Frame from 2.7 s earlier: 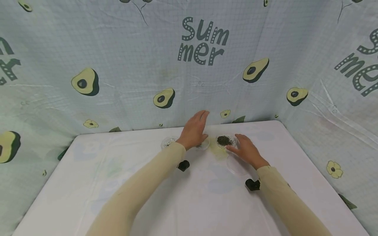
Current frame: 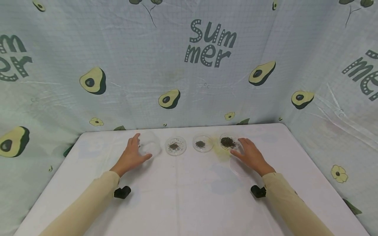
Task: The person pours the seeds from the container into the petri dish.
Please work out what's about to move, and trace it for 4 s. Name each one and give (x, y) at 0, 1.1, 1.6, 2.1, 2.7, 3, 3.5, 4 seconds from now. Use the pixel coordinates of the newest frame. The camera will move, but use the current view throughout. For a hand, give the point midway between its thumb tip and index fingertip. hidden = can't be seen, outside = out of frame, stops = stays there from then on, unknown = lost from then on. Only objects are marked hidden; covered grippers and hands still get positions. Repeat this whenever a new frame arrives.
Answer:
left hand: (143, 143) (157, 137) (169, 136) (175, 138) (181, 142) stops

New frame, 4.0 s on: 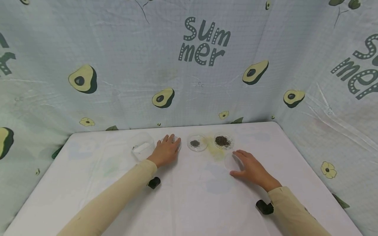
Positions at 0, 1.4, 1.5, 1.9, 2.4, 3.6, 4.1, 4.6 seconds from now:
clear petri dish lid: (234, 162) (232, 155) (232, 155) (232, 155) (231, 153) (229, 150) (228, 148) (227, 147)
right hand: (230, 162) (229, 155) (229, 155) (228, 155) (228, 154) (226, 150) (226, 149) (225, 148)

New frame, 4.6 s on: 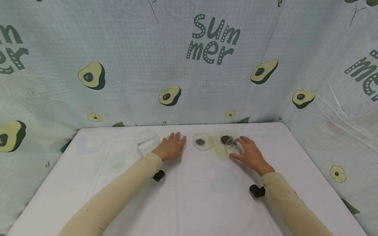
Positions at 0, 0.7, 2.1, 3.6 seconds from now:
clear petri dish lid: (234, 147) hidden (228, 143) (227, 140)

